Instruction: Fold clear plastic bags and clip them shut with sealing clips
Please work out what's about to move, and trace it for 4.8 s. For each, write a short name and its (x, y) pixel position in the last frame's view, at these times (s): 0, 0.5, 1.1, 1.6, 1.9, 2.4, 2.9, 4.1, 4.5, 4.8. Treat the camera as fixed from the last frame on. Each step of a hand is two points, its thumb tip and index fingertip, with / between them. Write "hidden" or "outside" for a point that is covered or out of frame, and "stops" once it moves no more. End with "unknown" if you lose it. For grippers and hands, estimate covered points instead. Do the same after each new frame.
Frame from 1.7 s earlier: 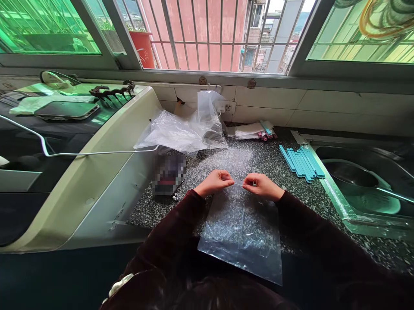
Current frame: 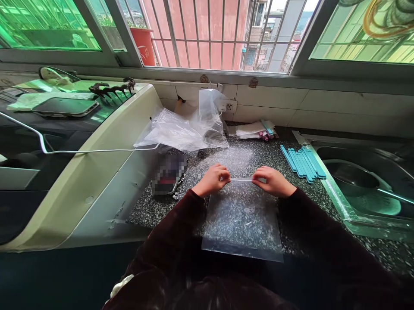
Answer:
clear plastic bag: (242, 218) (244, 219) (241, 219) (242, 219) (239, 219) (240, 219) (236, 219) (237, 209) stops
left hand: (231, 180)/(228, 184) (232, 183)/(231, 183) (234, 181)/(231, 185) (235, 182)/(232, 183) (234, 181)/(232, 184) (231, 182)/(230, 185) (234, 180)/(231, 183) (227, 169)/(224, 173) stops

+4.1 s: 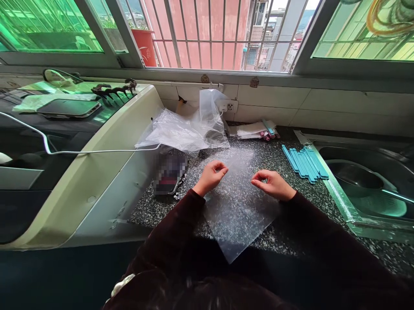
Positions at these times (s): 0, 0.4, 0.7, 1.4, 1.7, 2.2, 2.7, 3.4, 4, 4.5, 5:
clear plastic bag: (238, 209) (239, 210) (238, 211) (236, 202) (234, 184) (241, 176) (254, 176) (250, 169) (251, 167) (248, 175) (237, 184)
left hand: (227, 169)/(225, 173) (231, 170)/(228, 173) (228, 169)/(226, 171) (224, 163)/(218, 168) (211, 153)/(208, 158) (215, 155)/(214, 161) (224, 175)/(222, 169) (222, 166)/(221, 159) (222, 164)/(223, 164) (224, 162)/(220, 162) (222, 162)/(218, 164)
right hand: (251, 180)/(254, 183) (252, 182)/(254, 187) (251, 183)/(253, 187) (254, 183)/(257, 186) (268, 178)/(268, 179) (268, 175)/(269, 178) (275, 168)/(276, 171) (278, 163)/(281, 166) (286, 160)/(286, 163) (284, 164)/(283, 158) (269, 181)/(274, 185)

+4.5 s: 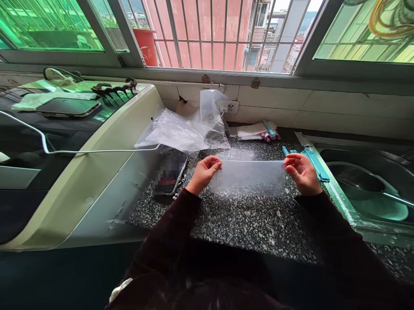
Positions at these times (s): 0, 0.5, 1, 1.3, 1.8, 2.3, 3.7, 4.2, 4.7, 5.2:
clear plastic bag: (248, 177) (237, 186) (241, 204) (242, 212) (243, 215) (246, 221) (233, 219) (233, 217) (238, 200) (254, 181)
left hand: (224, 163)/(220, 164) (222, 163)/(218, 165) (230, 173)/(226, 175) (233, 178)/(229, 179) (233, 180)/(229, 183) (235, 182)/(227, 185) (236, 177)/(229, 180) (240, 178)/(234, 185) (240, 185)/(234, 192) (240, 192)/(231, 199)
right hand: (285, 166)/(284, 160) (269, 183)/(274, 187) (257, 195)/(259, 197) (252, 200)/(256, 202) (254, 202)/(258, 205) (248, 194)/(251, 196) (248, 181)/(252, 186) (246, 182)/(252, 186) (257, 171)/(261, 176) (276, 161)/(277, 165)

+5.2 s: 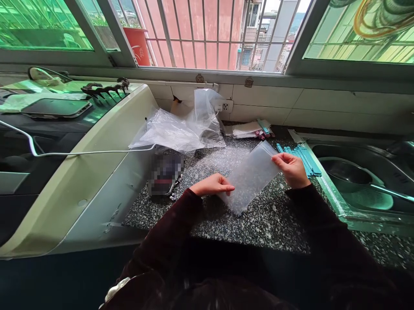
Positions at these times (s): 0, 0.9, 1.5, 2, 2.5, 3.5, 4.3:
clear plastic bag: (250, 177) (232, 204) (229, 201) (228, 200) (226, 200) (222, 201) (221, 205)
blue sealing clip: (281, 151) (281, 151) (283, 155) (283, 156) (279, 155) (247, 163) (235, 169)
left hand: (236, 189)/(228, 197) (240, 180)/(237, 184) (235, 177)/(234, 181) (234, 176)/(233, 180) (234, 175)/(230, 179) (230, 176)/(229, 177) (229, 180)/(232, 177)
right hand: (270, 158)/(272, 161) (247, 173)/(251, 178) (286, 160)/(287, 161) (282, 161)/(288, 162) (281, 161)/(285, 162) (253, 169)/(257, 172) (246, 177)/(249, 177)

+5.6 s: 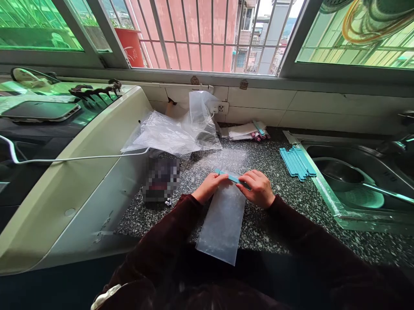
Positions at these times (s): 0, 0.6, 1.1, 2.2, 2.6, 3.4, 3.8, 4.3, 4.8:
left hand: (231, 175)/(229, 185) (225, 181)/(224, 179) (224, 171)/(225, 181) (225, 170)/(225, 180) (224, 170)/(226, 180) (224, 170)/(226, 180) stops
right hand: (237, 183)/(239, 182) (241, 183)/(241, 181) (240, 183)/(241, 181) (242, 182)/(240, 179) stops

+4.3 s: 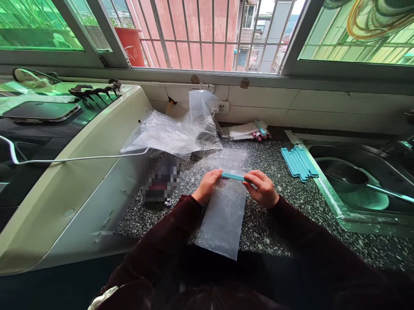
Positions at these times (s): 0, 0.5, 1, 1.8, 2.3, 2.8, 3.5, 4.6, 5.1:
clear plastic bag: (223, 214) (222, 211) (222, 211) (222, 209) (221, 207) (220, 206) (220, 205) stops
blue sealing clip: (234, 177) (235, 176) (235, 176) (238, 174) (242, 173) (247, 174) (254, 172) (256, 169) (256, 168)
left hand: (225, 170)/(224, 178) (225, 167)/(224, 179) (225, 167)/(223, 179) (224, 166)/(221, 178) (222, 165)/(220, 176) (220, 164)/(219, 176) (218, 162)/(218, 173) (215, 160)/(216, 172) (215, 159)/(214, 169)
right hand: (244, 181)/(241, 178) (245, 181)/(242, 177) (246, 181)/(244, 177) (250, 179)/(249, 175) (254, 177)/(253, 174) (259, 174)/(259, 171) (265, 172)/(266, 170) (272, 169)/(272, 165) (273, 167)/(273, 164)

